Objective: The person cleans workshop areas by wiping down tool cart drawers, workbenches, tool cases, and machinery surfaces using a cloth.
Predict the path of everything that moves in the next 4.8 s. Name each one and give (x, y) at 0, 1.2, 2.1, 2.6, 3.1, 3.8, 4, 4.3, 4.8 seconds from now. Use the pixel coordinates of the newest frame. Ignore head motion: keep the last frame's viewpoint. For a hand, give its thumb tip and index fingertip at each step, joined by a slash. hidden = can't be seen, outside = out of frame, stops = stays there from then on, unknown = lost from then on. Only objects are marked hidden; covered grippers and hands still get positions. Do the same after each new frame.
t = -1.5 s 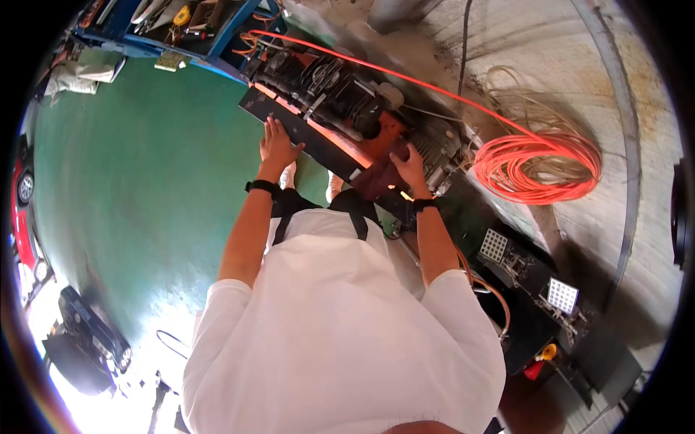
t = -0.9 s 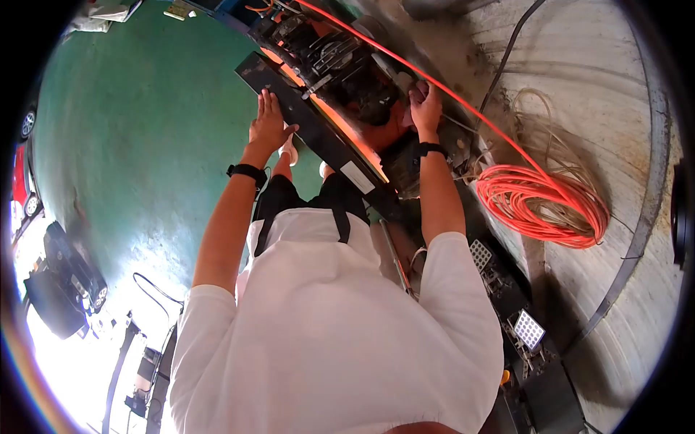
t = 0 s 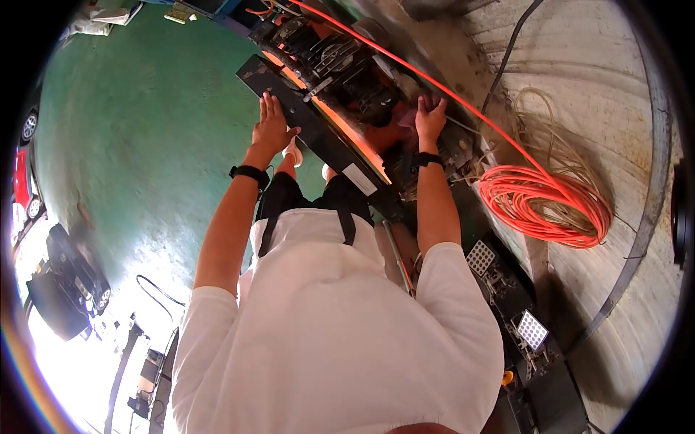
maroon cleaning cloth: (413, 116) (401, 131) (286, 144) (304, 168) (316, 176) (313, 161) (276, 113) (282, 126) (335, 178)
left hand: (298, 129)/(272, 96) (296, 130)/(272, 97) (271, 170)/(275, 146) (275, 175)/(278, 174) (292, 171)/(293, 175) (295, 175)/(306, 156) (266, 143)/(269, 126) (254, 153)/(262, 126) (267, 144)/(274, 114)
right hand: (421, 98)/(438, 97) (419, 136)/(426, 123) (285, 133)/(306, 120) (313, 160)/(339, 155) (331, 168)/(352, 164) (317, 155)/(335, 140) (270, 140)/(267, 119) (284, 142)/(290, 120) (335, 180)/(356, 163)

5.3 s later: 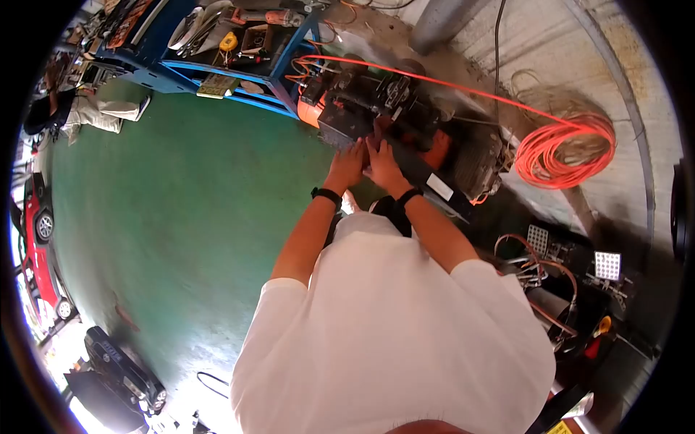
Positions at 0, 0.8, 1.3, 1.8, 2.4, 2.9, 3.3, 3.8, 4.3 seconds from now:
maroon cleaning cloth: (371, 146) (385, 141) (353, 133) (411, 169) (428, 182) (466, 207) (468, 207) (461, 205) (461, 191)
left hand: (360, 168)/(364, 141) (356, 199)/(355, 186) (345, 164)/(339, 144) (392, 181)/(395, 171) (389, 172)/(381, 145) (385, 165)/(371, 137) (390, 168)/(373, 139) (383, 165)/(371, 138) (379, 166)/(373, 139)
right hand: (366, 167)/(368, 138) (372, 159)/(372, 148) (370, 140)/(372, 132) (420, 182)/(426, 179) (442, 195)/(445, 194) (463, 210)/(467, 211) (464, 207)/(472, 205) (461, 206)/(467, 197) (449, 195)/(457, 183)

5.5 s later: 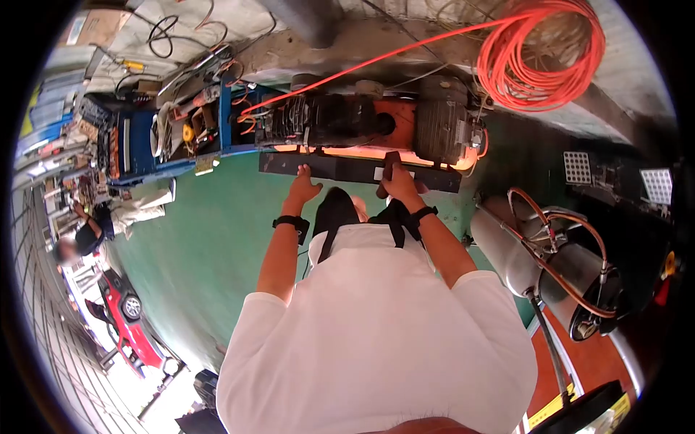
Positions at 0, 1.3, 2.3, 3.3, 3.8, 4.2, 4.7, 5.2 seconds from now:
maroon cleaning cloth: (391, 174) (320, 190) (299, 283) (247, 185) (284, 178) (278, 174) (272, 172) (265, 176)
left hand: (321, 185)/(305, 161) (319, 199)/(313, 177) (301, 294)/(315, 280) (234, 166)/(229, 166) (260, 163)/(255, 163) (271, 194)/(266, 172) (275, 181)/(263, 160) (266, 185)/(263, 170)
right hand: (389, 177)/(397, 166) (313, 216)/(316, 206) (310, 296)/(318, 284) (253, 196)/(264, 186) (311, 188)/(329, 191) (299, 188)/(301, 177) (299, 189)/(293, 181) (278, 184)/(280, 178)

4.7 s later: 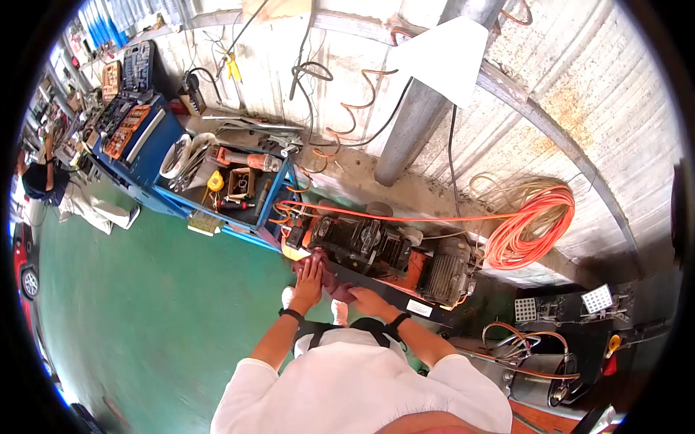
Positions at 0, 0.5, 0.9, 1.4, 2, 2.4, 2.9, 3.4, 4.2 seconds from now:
maroon cleaning cloth: (327, 276) (320, 277) (293, 272) (241, 267) (207, 212) (230, 221) (235, 216) (210, 209) (202, 207)
left hand: (319, 284)/(320, 261) (316, 285)/(319, 270) (285, 269)/(293, 270) (244, 273)/(257, 281) (211, 251)/(214, 246) (196, 211)/(196, 206) (217, 202)/(215, 200) (199, 184)/(199, 176) (200, 217)/(203, 198)
right hand: (355, 300)/(349, 291) (337, 290)/(336, 284) (297, 290)/(298, 269) (238, 279)/(233, 262) (219, 218)/(206, 206) (232, 226)/(226, 224) (236, 222)/(233, 216) (213, 214)/(210, 207) (209, 214)/(205, 203)

